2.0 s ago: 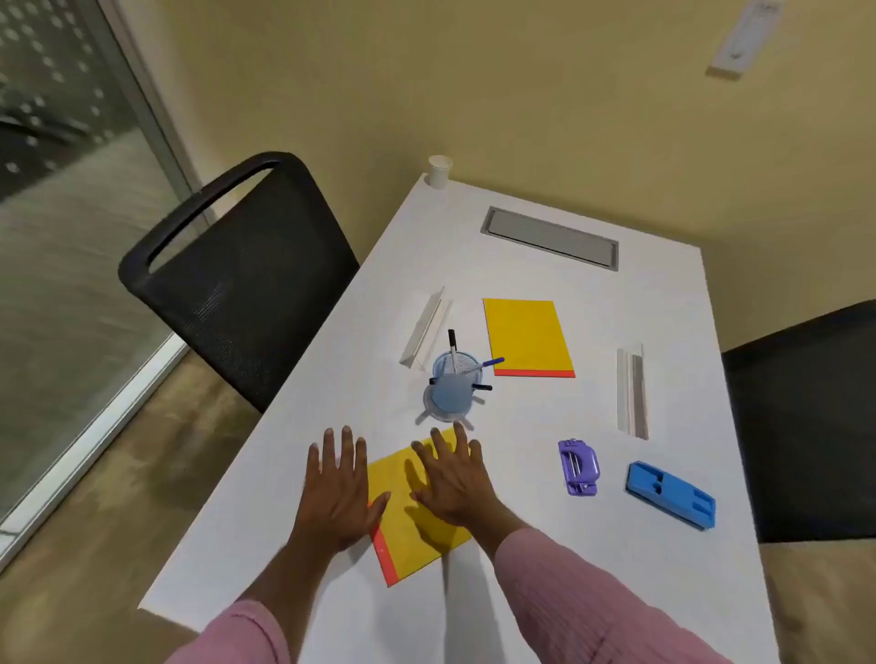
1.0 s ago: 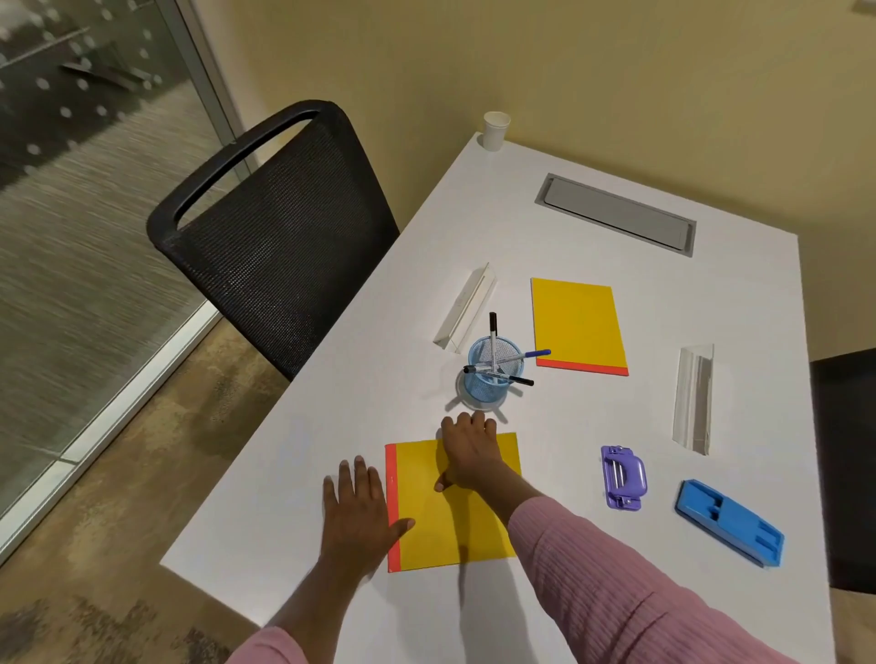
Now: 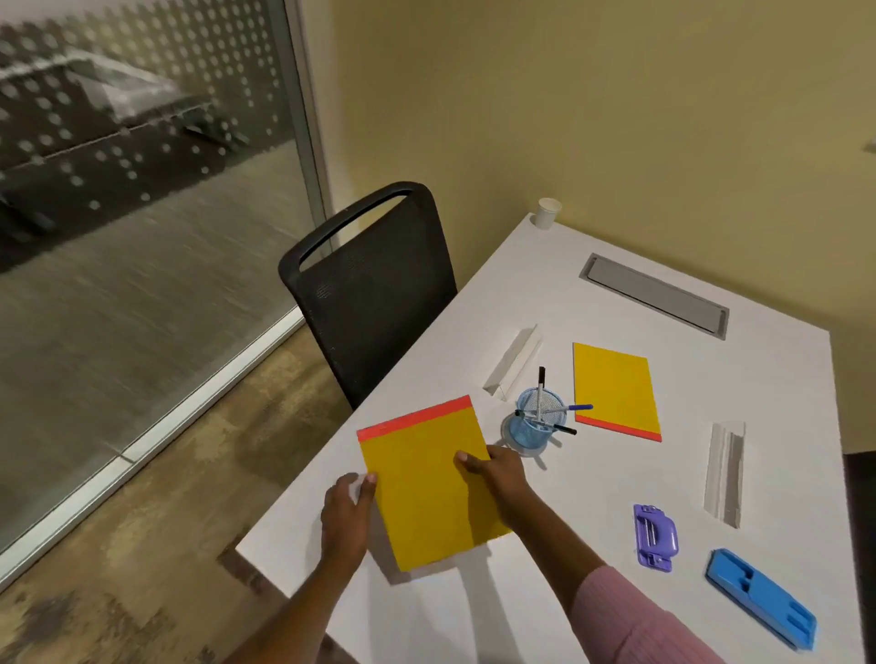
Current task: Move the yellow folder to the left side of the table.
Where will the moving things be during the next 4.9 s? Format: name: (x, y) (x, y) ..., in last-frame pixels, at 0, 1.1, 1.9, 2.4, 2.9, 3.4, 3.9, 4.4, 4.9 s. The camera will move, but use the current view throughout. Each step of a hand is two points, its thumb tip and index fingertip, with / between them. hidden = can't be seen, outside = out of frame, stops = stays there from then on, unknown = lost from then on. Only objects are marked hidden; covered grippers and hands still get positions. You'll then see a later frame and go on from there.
yellow folder with red edge: (435, 483) (190, 346) (282, 208) (377, 175) (469, 177) (554, 213) (596, 244) (584, 278) (572, 289)
left hand: (374, 472)/(363, 478) (27, 316)/(28, 297) (199, 144)/(201, 133) (325, 104)/(331, 96) (433, 92)/(443, 88) (539, 128)/(553, 124) (594, 164)/(612, 159) (597, 209)/(608, 209) (592, 231)/(598, 226)
right hand: (456, 456)/(461, 462) (140, 321)/(136, 328) (256, 162)/(265, 159) (348, 128)/(367, 130) (439, 135)/(456, 140) (532, 160)/(548, 176) (579, 185)/(593, 201) (585, 218)/(595, 235) (582, 235)/(590, 253)

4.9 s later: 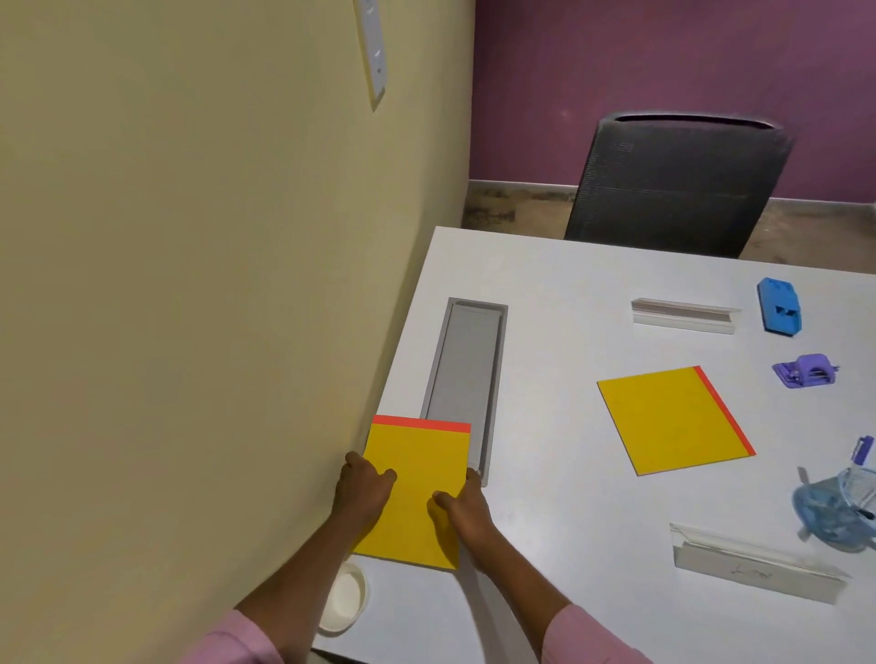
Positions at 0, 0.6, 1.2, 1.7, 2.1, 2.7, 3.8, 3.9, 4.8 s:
yellow folder with red edge: (413, 490) (406, 504) (410, 523) stops
yellow folder with red edge: (673, 419) (673, 419) (673, 419) (673, 419) (679, 415) (677, 414) (632, 386) (601, 390) (425, 467)
left hand: (390, 473)/(363, 465) (391, 477)/(364, 473) (449, 434)/(421, 417) (610, 388)/(590, 360) (650, 397)/(633, 365) (666, 400)/(643, 373) (585, 355)/(556, 352) (550, 357)/(528, 362) (389, 446)/(367, 451)
right hand: (436, 491)/(455, 470) (431, 500)/(452, 491) (488, 466)/(510, 450) (623, 423)/(650, 422) (673, 426)/(703, 436) (700, 429)/(704, 455) (652, 394)/(657, 400) (632, 394)/(634, 395) (458, 466)/(468, 458)

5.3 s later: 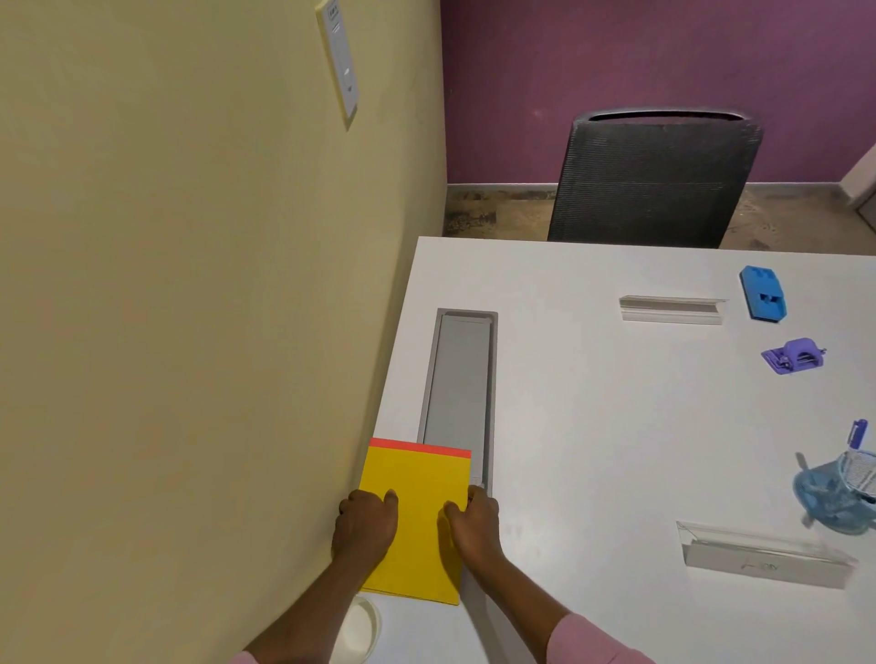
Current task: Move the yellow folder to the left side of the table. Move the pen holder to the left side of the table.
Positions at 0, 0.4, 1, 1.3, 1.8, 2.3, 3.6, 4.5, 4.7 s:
blue mesh pen holder with pens: (842, 493) (842, 493) (842, 493) (842, 493) (842, 493) (842, 493) (858, 489) (778, 434) (717, 411)
left hand: (387, 491)/(360, 504) (389, 499)/(361, 509) (387, 501)/(362, 507) (387, 505)/(363, 505) (474, 462)/(440, 455) (671, 448)/(627, 420) (849, 466)/(794, 430) (761, 415)/(725, 382) (696, 397)/(656, 366)
right hand: (444, 504)/(449, 498) (443, 510)/(448, 500) (439, 509)/(452, 498) (436, 512)/(450, 497) (521, 491)/(538, 474) (702, 486)/(713, 476) outside (800, 454)/(786, 447) (738, 433)/(724, 424)

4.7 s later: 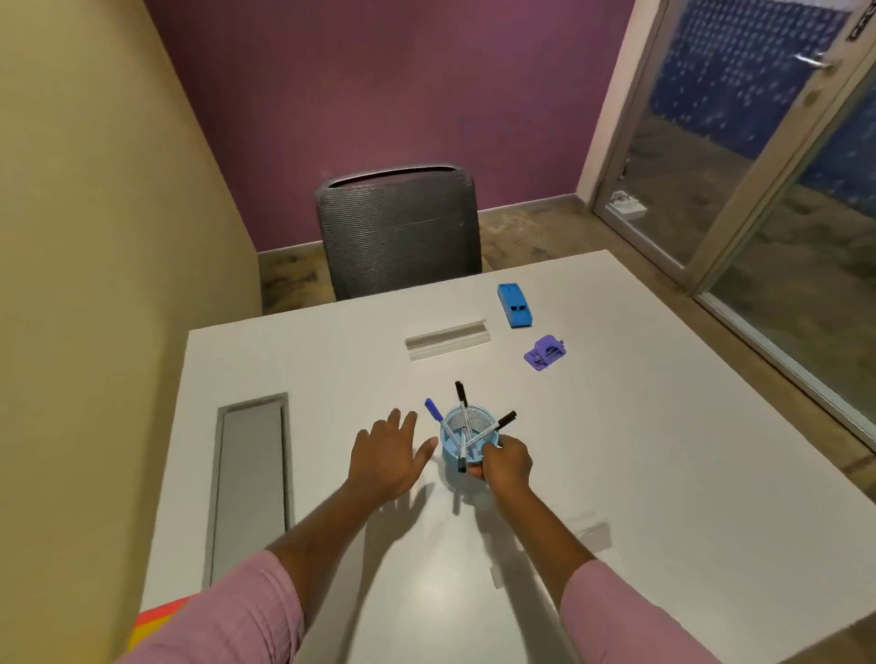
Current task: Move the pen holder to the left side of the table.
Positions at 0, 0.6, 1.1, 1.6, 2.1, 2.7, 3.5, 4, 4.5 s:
blue mesh pen holder with pens: (468, 435) (288, 488) (215, 529) (185, 552) (190, 551) (184, 556) stops
left hand: (433, 437)/(411, 411) (199, 523)/(188, 511) (121, 585)/(123, 579) (101, 609)/(110, 587) (105, 605)/(112, 575) (136, 590)/(121, 564) (340, 562)/(317, 496) outside/(652, 574) outside
right hand: (487, 450)/(479, 444) (299, 499)/(291, 498) (209, 538)/(214, 537) (194, 552)/(197, 558) (192, 552)/(196, 560) (207, 552)/(210, 567) (365, 541)/(404, 497) outside/(818, 631) outside

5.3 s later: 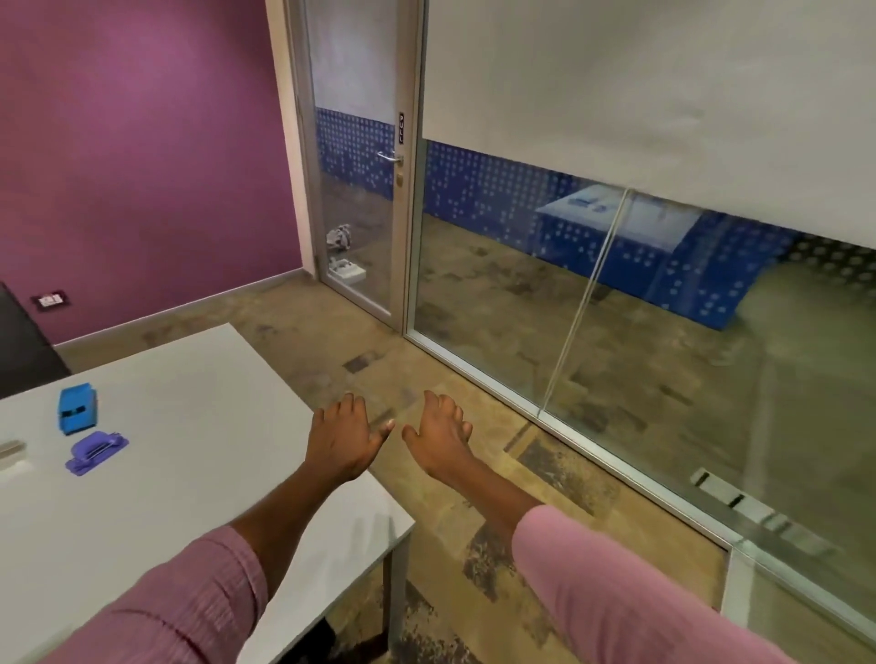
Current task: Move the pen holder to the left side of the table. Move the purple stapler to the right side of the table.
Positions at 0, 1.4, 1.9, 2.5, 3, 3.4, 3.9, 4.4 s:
purple stapler (hole punch): (97, 452) (97, 452) (97, 452) (97, 452) (99, 454) (99, 454) (91, 457) (85, 407)
left hand: (390, 417)/(360, 415) (278, 302)/(235, 315) (170, 330)/(128, 368) (97, 414)/(83, 452) (107, 437)/(94, 470) (109, 444)/(95, 476) (89, 436)/(96, 474) (96, 371)/(91, 398)
right hand: (404, 423)/(428, 391) (285, 294)/(275, 276) (175, 329)/(157, 316) (90, 399)/(72, 404) (74, 434)/(76, 439) (74, 440)/(81, 431) (72, 441)/(81, 435) (85, 389)/(96, 391)

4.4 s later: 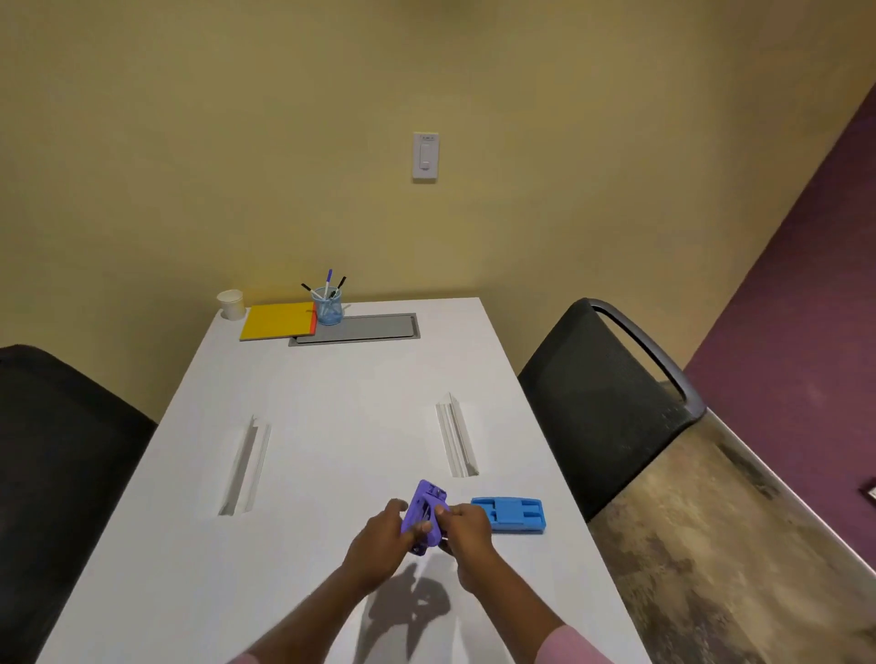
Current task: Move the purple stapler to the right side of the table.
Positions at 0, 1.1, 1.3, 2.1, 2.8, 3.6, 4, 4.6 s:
purple stapler (hole punch): (426, 515) outside outside outside (705, 264) (539, 250) (464, 264) (378, 301)
left hand: (431, 522)/(412, 518) outside outside outside/(854, 348) (705, 263)/(662, 263) (549, 247)/(516, 257) (495, 248)/(454, 267) (403, 297)/(378, 303)
right hand: (436, 513)/(433, 525) outside outside outside (714, 258)/(709, 256) (545, 239)/(541, 237) (471, 252)/(465, 254) (378, 292)/(380, 289)

